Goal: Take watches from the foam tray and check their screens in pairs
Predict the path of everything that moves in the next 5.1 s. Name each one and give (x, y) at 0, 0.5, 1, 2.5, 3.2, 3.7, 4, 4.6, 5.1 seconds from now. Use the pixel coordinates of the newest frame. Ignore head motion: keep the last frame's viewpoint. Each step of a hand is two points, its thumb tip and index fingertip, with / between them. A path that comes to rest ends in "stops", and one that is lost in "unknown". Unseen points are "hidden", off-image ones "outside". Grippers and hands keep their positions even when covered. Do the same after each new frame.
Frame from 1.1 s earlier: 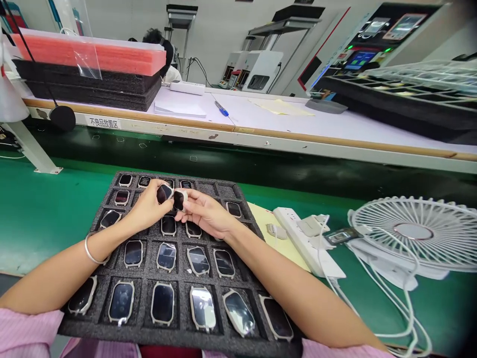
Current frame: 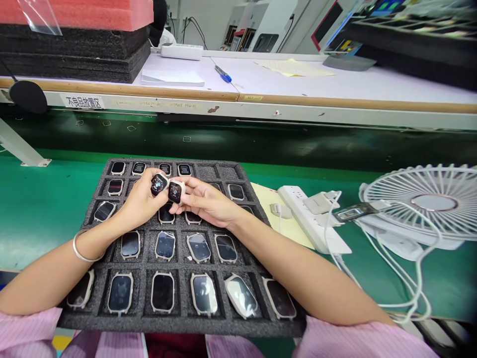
silver square smartwatch: (158, 184) (158, 184) (157, 184) (157, 183) (169, 183) (175, 187) stops
silver square smartwatch: (175, 192) (175, 192) (177, 190) (177, 190) (195, 188) (198, 188) stops
left hand: (164, 190)/(163, 178) (163, 192)/(163, 177) (165, 189)/(162, 177) (166, 189)/(165, 174) (171, 196)/(170, 168) (174, 185)/(177, 176) stops
right hand: (180, 199)/(170, 182) (181, 199)/(170, 183) (181, 196)/(172, 181) (182, 197)/(172, 181) (180, 183)/(184, 183) (179, 186)/(186, 189) (183, 189)/(186, 190) stops

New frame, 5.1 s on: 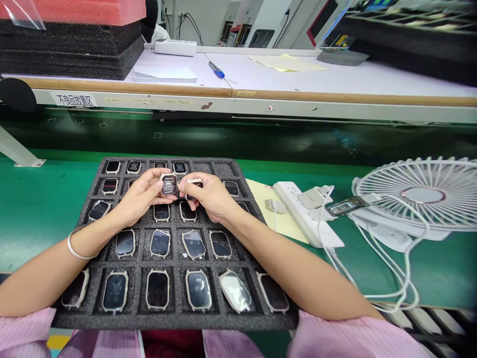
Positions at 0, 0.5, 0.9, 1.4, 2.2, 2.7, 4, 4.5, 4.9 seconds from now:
silver square smartwatch: (169, 185) (171, 186) (171, 186) (162, 182) (161, 182) (160, 183) (157, 177) stops
silver square smartwatch: (195, 184) (194, 184) (193, 185) (188, 184) (184, 179) (182, 180) (178, 179) stops
left hand: (169, 180)/(170, 173) (170, 181)/(171, 174) (171, 182)/(172, 175) (164, 176)/(163, 168) (163, 189)/(163, 173) (165, 186)/(162, 175) (160, 190)/(159, 163) stops
right hand: (177, 186)/(181, 189) (178, 186)/(180, 188) (178, 187)/(180, 189) (180, 173)/(183, 175) (180, 183)/(179, 170) (184, 194)/(178, 171) (179, 185)/(174, 169) stops

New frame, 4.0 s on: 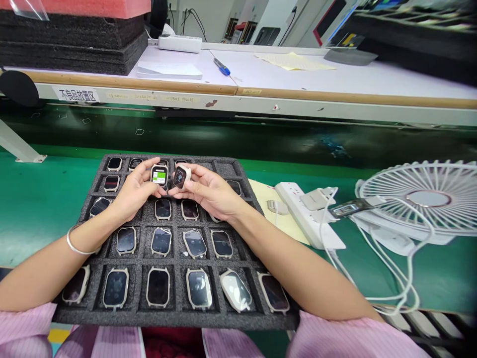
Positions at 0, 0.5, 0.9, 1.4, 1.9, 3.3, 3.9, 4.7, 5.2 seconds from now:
silver square smartwatch: (160, 175) (160, 177) (161, 177) (160, 177) (160, 179) (160, 180) (162, 181) (164, 185) (165, 185)
left hand: (162, 188)/(161, 161) (163, 189)/(161, 162) (162, 188)/(160, 161) (163, 189)/(162, 166) (165, 188)/(162, 168) (163, 189)/(162, 169) (164, 191)/(163, 171) (167, 178)/(165, 176) (164, 189)/(166, 175)

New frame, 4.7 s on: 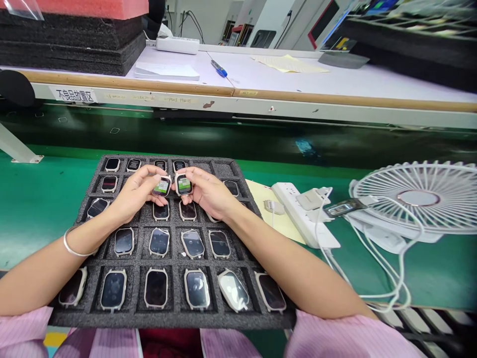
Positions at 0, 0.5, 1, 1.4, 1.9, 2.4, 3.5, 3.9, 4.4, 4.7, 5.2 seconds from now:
silver square smartwatch: (162, 186) (163, 185) (161, 184) (161, 184) (175, 202) (146, 180) (161, 181) (163, 182) (164, 180) stops
silver square smartwatch: (183, 184) (184, 184) (182, 183) (181, 182) (180, 172) hidden (185, 184) (184, 185) (184, 183) (185, 182) (185, 179)
left hand: (165, 178)/(162, 176) (162, 190)/(164, 175) (163, 183)/(162, 175) (165, 185)/(162, 175) (183, 233)/(190, 187) (163, 207)/(154, 151) (164, 175)/(163, 167) (164, 176)/(164, 171) (166, 192)/(166, 169) (166, 190)/(165, 167) (168, 190)/(164, 164)
right hand: (181, 174)/(178, 174) (177, 184)/(177, 176) (179, 189)/(176, 174) (178, 189)/(175, 174) (179, 184)/(175, 163) unknown

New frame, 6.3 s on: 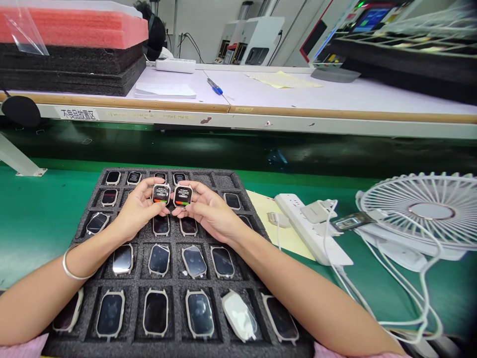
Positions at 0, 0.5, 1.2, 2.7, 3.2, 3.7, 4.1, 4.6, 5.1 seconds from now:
silver square smartwatch: (161, 194) (161, 194) (167, 198) hidden (164, 33) (159, 189) (161, 192) (164, 194) (164, 196)
silver square smartwatch: (183, 196) (183, 196) (188, 197) hidden (255, 19) (179, 189) (182, 193) stops
right hand: (184, 209)/(179, 185) (180, 207)/(179, 186) (181, 200)/(182, 186) unknown

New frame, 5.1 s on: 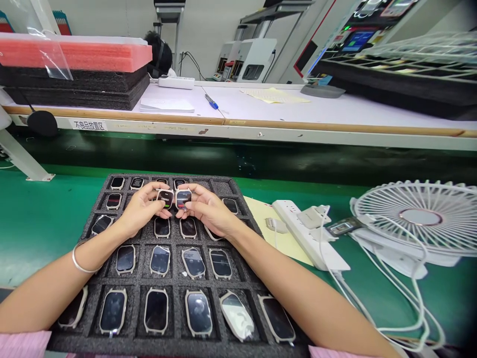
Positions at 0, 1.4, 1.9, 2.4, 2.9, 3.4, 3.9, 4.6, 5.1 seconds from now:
silver square smartwatch: (165, 199) hidden hidden hidden (165, 196) (197, 184) (205, 184) (200, 188) (200, 188)
silver square smartwatch: (183, 199) hidden hidden (201, 185) (194, 196) (234, 170) (226, 184) (219, 189) (219, 189)
silver square smartwatch: (113, 201) (113, 201) (113, 201) (113, 201) (113, 201) (113, 201) (113, 201) (114, 202) (122, 191)

